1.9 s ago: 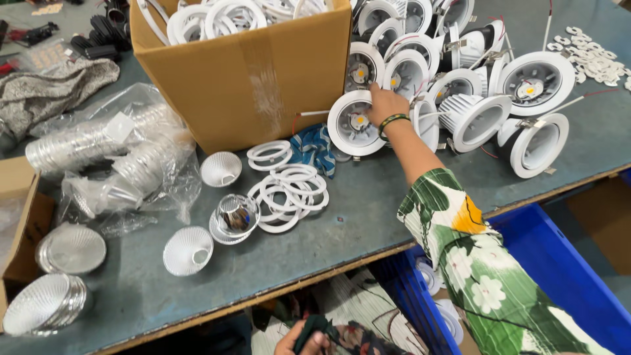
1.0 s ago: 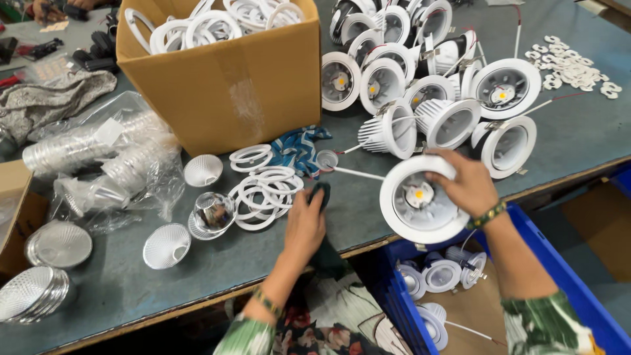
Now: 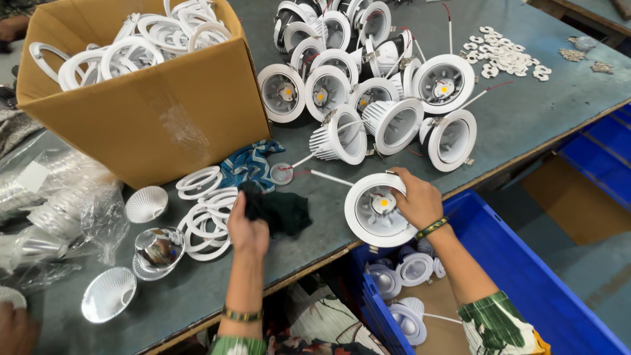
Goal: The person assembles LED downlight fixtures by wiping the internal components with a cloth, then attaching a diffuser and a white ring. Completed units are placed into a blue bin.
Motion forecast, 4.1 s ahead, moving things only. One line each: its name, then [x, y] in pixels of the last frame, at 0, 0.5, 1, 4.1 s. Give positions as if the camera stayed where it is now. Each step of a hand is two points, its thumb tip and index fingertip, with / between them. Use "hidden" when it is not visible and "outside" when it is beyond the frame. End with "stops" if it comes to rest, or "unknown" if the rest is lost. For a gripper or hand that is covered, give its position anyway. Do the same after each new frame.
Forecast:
white LED downlight fixture: [383, 209] [362, 262] [344, 346] [333, 354]
dark green cloth: [277, 209] [266, 331] [334, 346] outside
left hand: [240, 191]/[250, 183] [252, 298]/[252, 288] outside/[339, 343] outside
right hand: [389, 189]/[391, 170] [361, 237]/[360, 214] [334, 324]/[332, 308] outside

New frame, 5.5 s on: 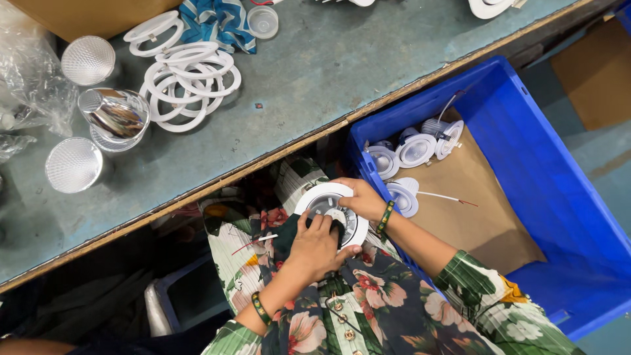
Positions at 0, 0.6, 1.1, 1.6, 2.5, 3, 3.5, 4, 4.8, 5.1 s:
white LED downlight fixture: [331, 218] [335, 216] [337, 225] [337, 222] [336, 221] [335, 223] [336, 223] [343, 222] stops
left hand: [357, 248]/[333, 231] [364, 246]/[333, 226] [353, 259]/[337, 231] [358, 254]/[337, 224] [364, 245]/[341, 216] [362, 247]/[334, 224] [363, 240]/[336, 216] [368, 244]/[348, 215] stops
right hand: [339, 205]/[326, 188] [342, 204]/[329, 188] [342, 209]/[327, 194] [343, 207]/[326, 192] [342, 205]/[327, 189] [341, 207]/[324, 192] [343, 205]/[326, 191] [385, 256]/[368, 248] outside/[429, 335] outside/[428, 337]

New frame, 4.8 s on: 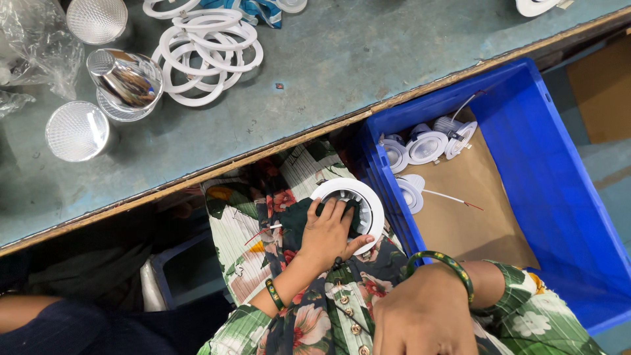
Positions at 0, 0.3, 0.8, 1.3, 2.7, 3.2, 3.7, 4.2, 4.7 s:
right hand: outside/[430, 337] outside/[428, 338] outside/[429, 335] outside/[424, 339] [427, 339]/[408, 314] [354, 193]/[347, 185] stops

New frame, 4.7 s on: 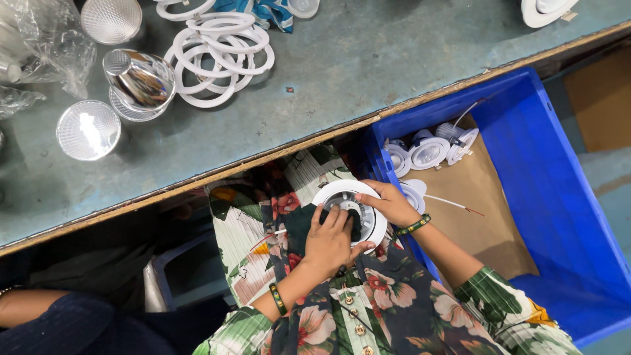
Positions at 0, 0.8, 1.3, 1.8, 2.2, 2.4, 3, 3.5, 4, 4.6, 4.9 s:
dark green cloth: [305, 225] [305, 225] [304, 223] [305, 223] [303, 223] [304, 223] [301, 212] [303, 215] stops
left hand: [370, 245]/[348, 219] [375, 244]/[343, 218] [371, 243]/[349, 215] [370, 245]/[350, 216] [373, 244]/[345, 212] [373, 246]/[349, 212] [350, 252]/[340, 227] [360, 251]/[348, 224] [364, 246]/[341, 221] [363, 244]/[348, 219] [367, 248]/[348, 221]
right hand: [357, 199]/[352, 191] [353, 197]/[348, 190] [354, 195]/[348, 189] [356, 194]/[349, 187] [352, 195]/[347, 188] [353, 195]/[347, 188] [345, 196]/[339, 191] [348, 197]/[343, 192] [347, 199]/[342, 193] [351, 196]/[347, 190] [353, 199]/[348, 193]

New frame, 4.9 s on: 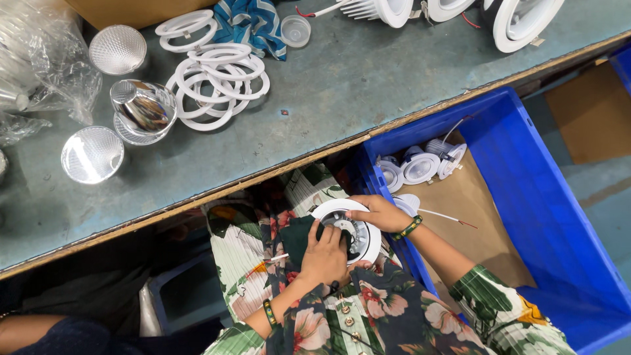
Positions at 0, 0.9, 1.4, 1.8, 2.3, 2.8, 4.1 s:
dark green cloth: [300, 236] [302, 235] [298, 237] [298, 234] [297, 236] [297, 237] [280, 237]
left hand: [363, 264]/[344, 237] [338, 254]/[344, 247] [338, 256]/[343, 252] [329, 250]/[329, 248] [330, 258]/[332, 255] [336, 254]/[341, 248] [243, 231]/[261, 214]

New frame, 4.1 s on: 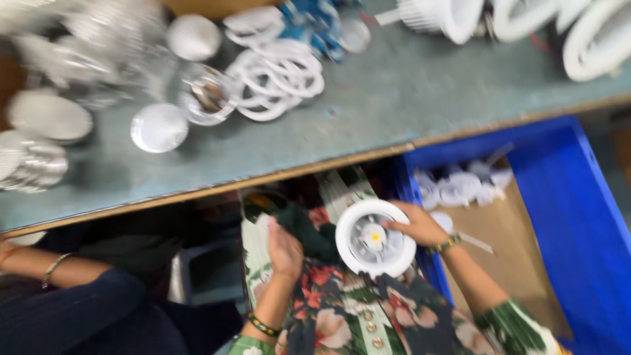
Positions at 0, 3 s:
chrome reflector cup: [206, 92] [390, 231]
right hand: [384, 226]/[380, 212] [397, 246]/[378, 217]

